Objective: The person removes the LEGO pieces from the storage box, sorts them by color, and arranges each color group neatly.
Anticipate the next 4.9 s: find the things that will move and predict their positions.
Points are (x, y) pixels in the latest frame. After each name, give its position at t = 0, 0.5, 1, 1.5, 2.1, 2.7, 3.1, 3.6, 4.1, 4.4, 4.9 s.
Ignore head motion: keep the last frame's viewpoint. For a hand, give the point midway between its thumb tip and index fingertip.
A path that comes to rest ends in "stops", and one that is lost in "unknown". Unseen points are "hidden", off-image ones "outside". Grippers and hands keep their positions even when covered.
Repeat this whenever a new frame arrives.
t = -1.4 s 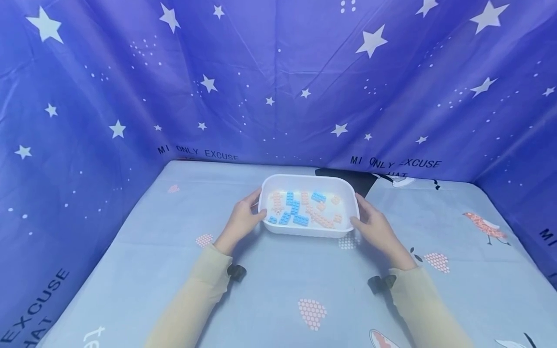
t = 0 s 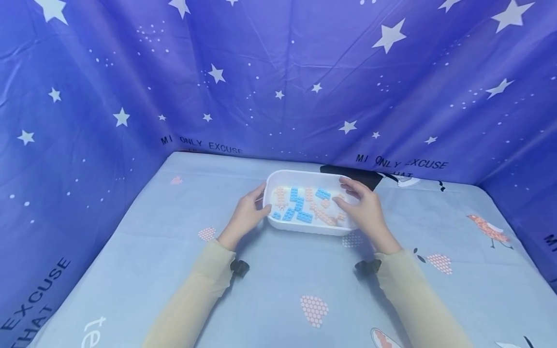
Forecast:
right hand: (343, 188) (311, 184) (292, 188) (284, 190) (285, 193) (284, 194) (283, 195) (282, 197) (282, 197) (285, 195) (286, 194)

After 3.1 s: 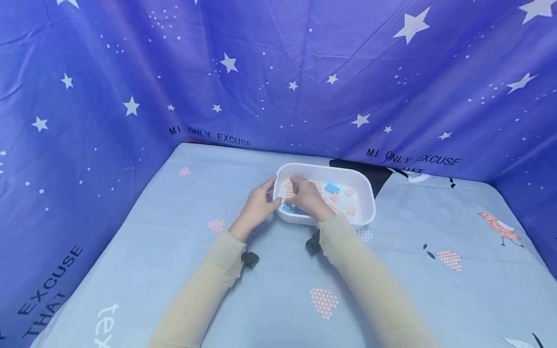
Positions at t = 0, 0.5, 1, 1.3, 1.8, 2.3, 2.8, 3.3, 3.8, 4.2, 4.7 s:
long pink LEGO piece: (290, 189) (290, 190) (290, 190) (291, 189) (293, 188) (295, 199) (285, 228) (278, 248) (276, 251) stops
right hand: (292, 189) (292, 191) (292, 191) (294, 189) (296, 188) (296, 199) (285, 230) (278, 250) (277, 254) stops

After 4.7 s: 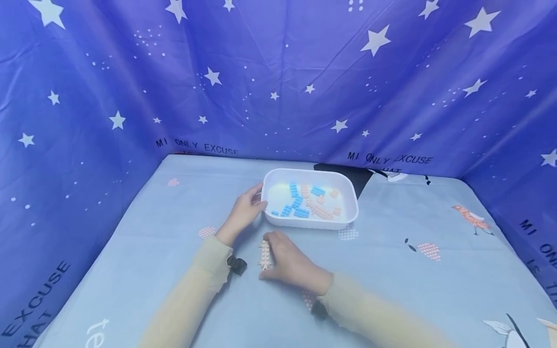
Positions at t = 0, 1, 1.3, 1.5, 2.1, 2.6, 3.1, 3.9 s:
right hand: (265, 257) (309, 190) (315, 180) (315, 182) (311, 188) stops

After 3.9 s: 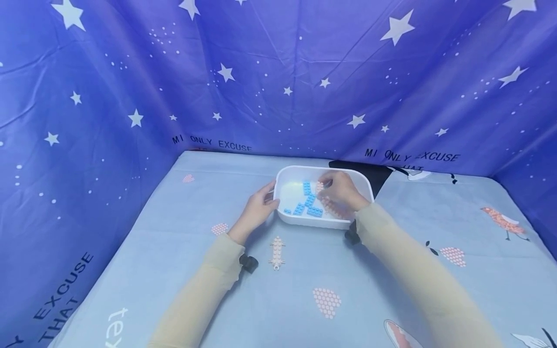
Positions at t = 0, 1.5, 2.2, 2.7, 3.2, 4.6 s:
rectangular pink LEGO brick: (319, 188) (300, 226) (293, 248) stops
right hand: (324, 189) (303, 228) (295, 252) (295, 253) (295, 254) (329, 207)

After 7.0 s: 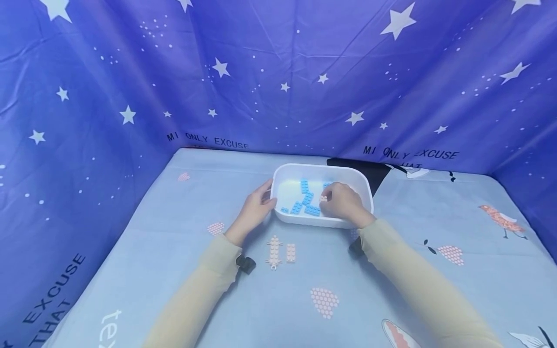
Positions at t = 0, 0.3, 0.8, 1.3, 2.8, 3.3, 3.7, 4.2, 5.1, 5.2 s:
small square pink LEGO brick: (324, 198) (323, 197) (327, 193) (320, 208) (304, 253) stops
right hand: (327, 200) (328, 198) (330, 193) (322, 211) (306, 258) (304, 257) (304, 253) (314, 233) (329, 208) (330, 207)

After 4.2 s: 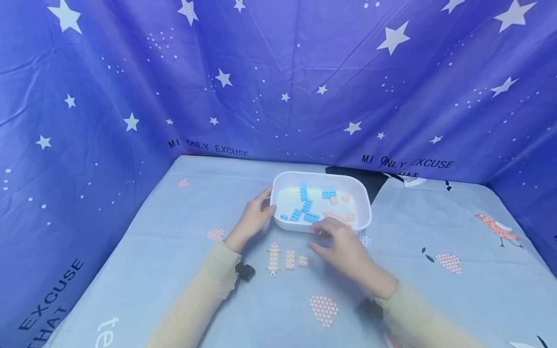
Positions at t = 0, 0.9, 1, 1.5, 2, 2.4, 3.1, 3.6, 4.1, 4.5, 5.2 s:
right hand: (313, 239) (328, 214) (329, 214) (338, 206) (343, 201) (341, 197) (340, 198) stops

